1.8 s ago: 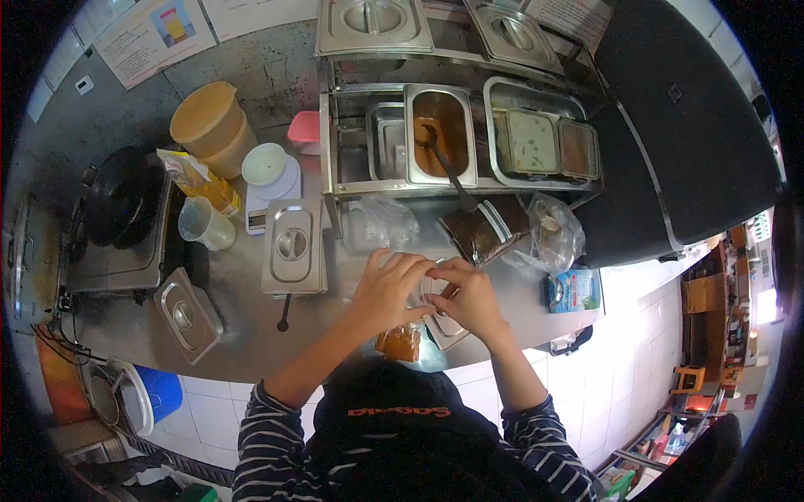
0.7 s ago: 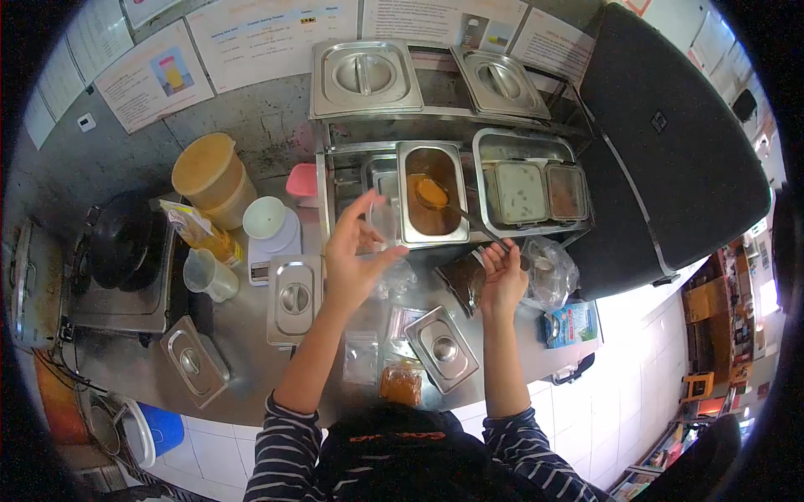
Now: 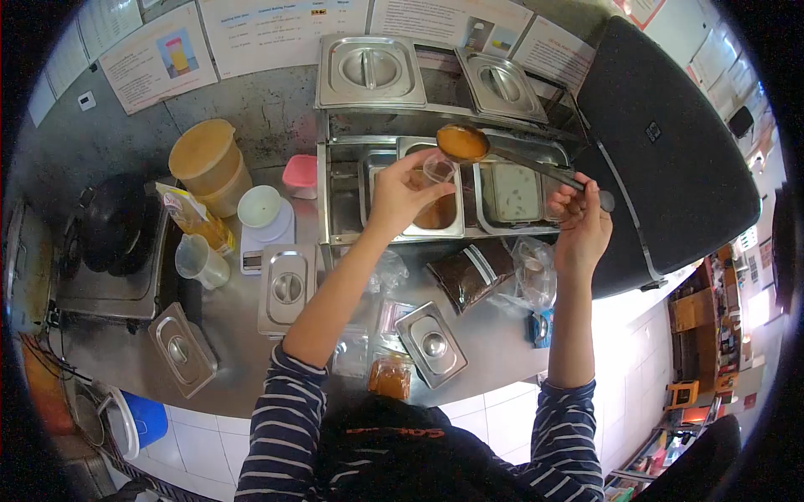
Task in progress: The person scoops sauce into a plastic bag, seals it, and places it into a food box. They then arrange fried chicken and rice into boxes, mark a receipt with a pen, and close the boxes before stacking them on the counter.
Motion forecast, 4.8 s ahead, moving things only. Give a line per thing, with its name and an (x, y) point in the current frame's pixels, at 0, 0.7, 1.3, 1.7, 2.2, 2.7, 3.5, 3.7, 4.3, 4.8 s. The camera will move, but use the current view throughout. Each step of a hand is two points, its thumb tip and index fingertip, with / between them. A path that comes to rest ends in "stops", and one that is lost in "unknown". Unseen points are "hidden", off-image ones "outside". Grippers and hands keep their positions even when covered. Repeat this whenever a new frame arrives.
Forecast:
black long-handled ladle: (521, 161) (529, 162) (503, 186) (505, 185) (510, 182) (508, 180) (460, 184) (439, 215) stops
small clear plastic sauce bag: (435, 173) (441, 170) (443, 167) (444, 166) (446, 166) (446, 167) (396, 196) (385, 257) (410, 385) (392, 374)
left hand: (452, 190)/(435, 153) (458, 183)/(440, 148) (456, 181)/(438, 148) (460, 178)/(440, 147) (468, 178)/(446, 144) (471, 174)/(449, 140) (380, 166)/(392, 152) (356, 222)/(393, 215) (410, 380)/(410, 374) (382, 366)/(377, 363)
right hand: (595, 185)/(575, 175) (587, 189)/(574, 179) (531, 237)/(535, 223) (538, 232)/(540, 222) (550, 230)/(550, 221) (551, 227)/(547, 216) (486, 190)/(479, 184) (453, 215)/(469, 191) (419, 385)/(420, 380) (457, 372)/(461, 376)

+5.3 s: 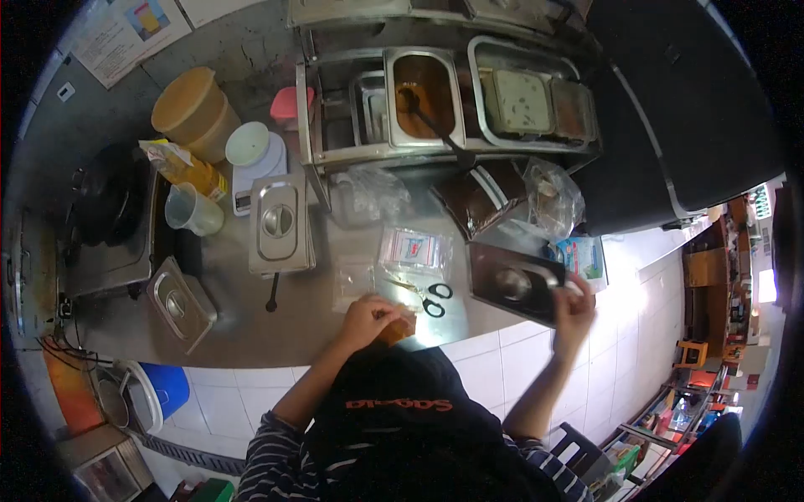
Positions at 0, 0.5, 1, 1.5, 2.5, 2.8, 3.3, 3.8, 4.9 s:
small clear plastic sauce bag: (397, 325) (388, 337) (525, 360) (644, 322) (711, 255) (721, 233) (719, 217) (722, 219) (725, 208)
bunch of filled sauce bags: (393, 334) (548, 345) (630, 341) (672, 336) (728, 255) (728, 242) (728, 224) (733, 219) (736, 205)
steel pan lid with knob: (515, 284) (432, 65) (643, 180) hidden hidden hidden hidden hidden hidden
left hand: (397, 314)/(394, 310) (387, 339)/(386, 334) (522, 359)/(518, 357) (646, 318)/(644, 316) (715, 251)/(713, 250) (725, 231)/(725, 229) (718, 216)/(714, 212) (719, 219)/(717, 217) (727, 208)/(723, 206)
right hand: (557, 292)/(569, 276) (433, 112)/(419, 98) (604, 331)/(605, 325) (643, 340)/(636, 348) (711, 261)/(711, 256) (718, 232)/(719, 230) (722, 215)/(722, 213) (724, 214)/(724, 214) (725, 209)/(725, 206)

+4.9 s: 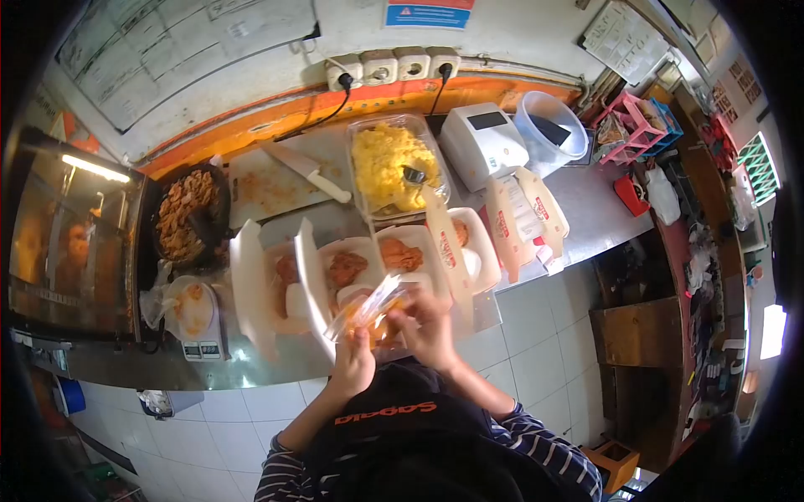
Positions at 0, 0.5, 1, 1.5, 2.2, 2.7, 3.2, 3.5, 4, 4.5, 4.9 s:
small clear plastic sauce bag: (374, 314) (480, 287) hidden hidden hidden hidden hidden hidden hidden hidden hidden
long receipt with pink marks: hidden hidden hidden hidden (194, 335) (413, 313) (499, 267) (495, 221) (499, 218) (540, 192) (584, 195)
paper box of chicken and rice: (540, 211) (540, 211) (540, 211) (540, 211) (540, 211) (540, 211) (540, 211) (550, 212) (553, 223) (580, 210) (583, 205)
left hand: (353, 324)/(367, 303) (507, 286)/(494, 259) (322, 303)/(289, 275) unknown
right hand: (392, 315)/(397, 299) (475, 295)/(481, 275) (510, 264)/(503, 256) (262, 242)/(272, 234) (176, 302)/(180, 295) (435, 259)/(423, 257) (514, 246)/(508, 249) (580, 207)/(579, 211) (578, 225)/(578, 227) (605, 231)/(604, 226) (599, 233)/(596, 223)

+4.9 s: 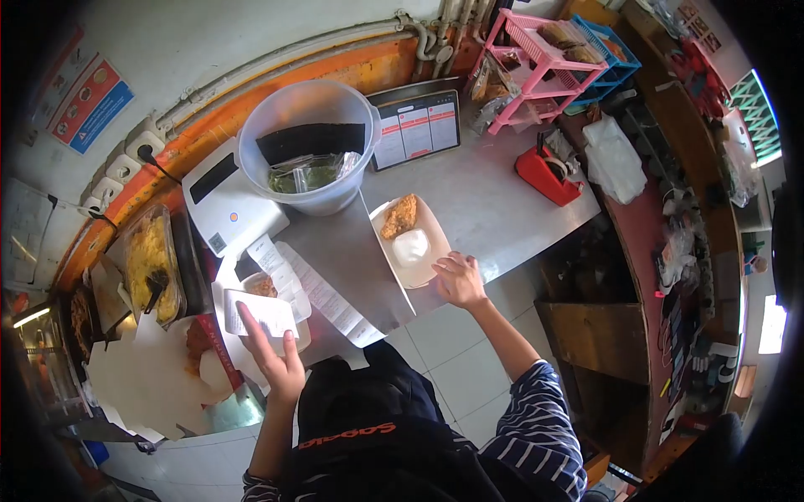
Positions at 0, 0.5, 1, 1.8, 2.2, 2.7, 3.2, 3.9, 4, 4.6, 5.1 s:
long receipt with pink marks: (259, 315) (187, 342) (245, 333) (331, 316) (361, 247) (371, 353) (117, 448) (172, 381) (179, 373) (298, 277) (161, 342)
paper box of chicken and rice: (410, 238) (404, 242) (447, 179) stops
paper box of chicken and rice: (270, 299) (270, 299) (265, 314) (359, 288) (404, 229) (428, 230) (387, 243) stops
paper box of chicken and rice: (205, 358) (205, 358) (205, 358) (205, 358) (205, 358) (205, 358) (205, 358) (245, 340) (244, 339) (404, 255) (404, 246)
paper box of chicken and rice: (159, 380) (159, 380) (159, 380) (159, 380) (159, 380) (159, 380) (159, 380) (205, 365) (202, 365) (345, 276) (368, 257)
left hand: (285, 334)/(242, 307) (195, 351)/(169, 330) (268, 300)/(248, 276) (344, 314)/(343, 294) (393, 256)/(378, 236) (390, 395)/(394, 372) (124, 449)/(110, 454) (191, 376)/(202, 369) (194, 369)/(206, 363) (324, 270)/(331, 260) (187, 358)/(168, 359)
right hand: (441, 281)/(436, 265) (420, 253)/(426, 252) (291, 332)/(293, 326) (394, 310)/(396, 302) (452, 232)/(441, 229) (476, 239)/(474, 235) (229, 367)/(240, 362) (235, 339)/(243, 337) (240, 339)/(251, 328) (406, 238)/(417, 226) (246, 284)/(246, 274)

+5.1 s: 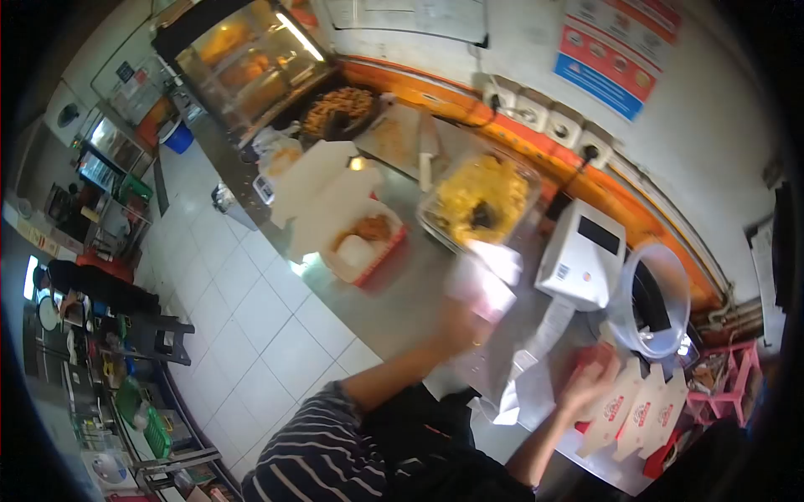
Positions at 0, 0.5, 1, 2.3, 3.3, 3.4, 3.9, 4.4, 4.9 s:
long receipt with pink marks: (487, 279) (298, 191) (318, 250) (515, 322) (468, 331) (467, 329) (465, 401) (593, 457) (669, 409)
paper box of chicken and rice: (641, 412) (641, 412) (641, 412) (641, 412) (641, 412) (641, 412) (641, 412) (641, 412) (657, 418)
paper box of chicken and rice: (362, 242) (369, 245) (410, 291) (562, 374) (583, 363) (582, 364) (580, 377) stops
paper box of chicken and rice: (312, 188) (321, 197) (357, 267) (536, 352) (551, 354) stops
left hand: (486, 313)/(480, 296) (298, 210)/(300, 205) (315, 249)/(336, 256) (513, 350)/(519, 337) (463, 346)/(468, 330) (461, 344)/(466, 327) (456, 428)/(454, 423) (570, 462)/(589, 449) (654, 445)/(663, 422)
right hand: (600, 353)/(599, 345) (390, 271)/(391, 278) (430, 306)/(447, 292) (574, 392)/(582, 380) (555, 357)/(553, 361) (555, 355)/(553, 360) (499, 458)/(505, 456) (674, 437)/(672, 438) (656, 428)/(663, 418)

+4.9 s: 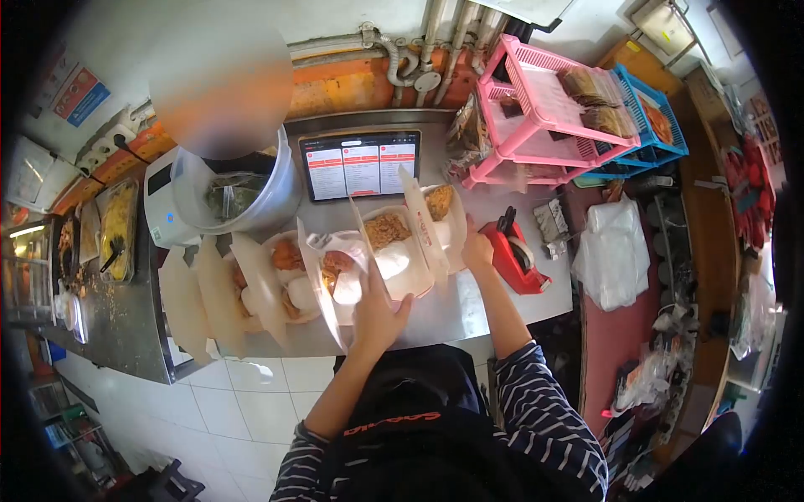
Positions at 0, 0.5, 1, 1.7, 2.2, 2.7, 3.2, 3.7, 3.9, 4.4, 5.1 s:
long receipt with pink marks: (345, 246) (353, 298) (544, 271) (510, 289) stops
paper box of chicken and rice: (442, 226) (452, 283) stops
paper box of chicken and rice: (393, 251) (397, 288) stops
red tape dispenser: (514, 256) (514, 252) (543, 277) (552, 281) stops
left hand: (396, 295)/(374, 260) (377, 326)/(367, 298) (546, 304)/(544, 272) (510, 316)/(504, 291) (510, 318)/(502, 291) unknown
right hand: (466, 242)/(467, 223) (505, 262)/(527, 244) (534, 267)/(554, 242) (569, 315)/(573, 305) (563, 259)/(565, 252) (551, 262)/(561, 252) (550, 250)/(555, 244) (530, 283)/(531, 279) (525, 283)/(524, 280) (526, 286)/(525, 283) (530, 292)/(529, 287)

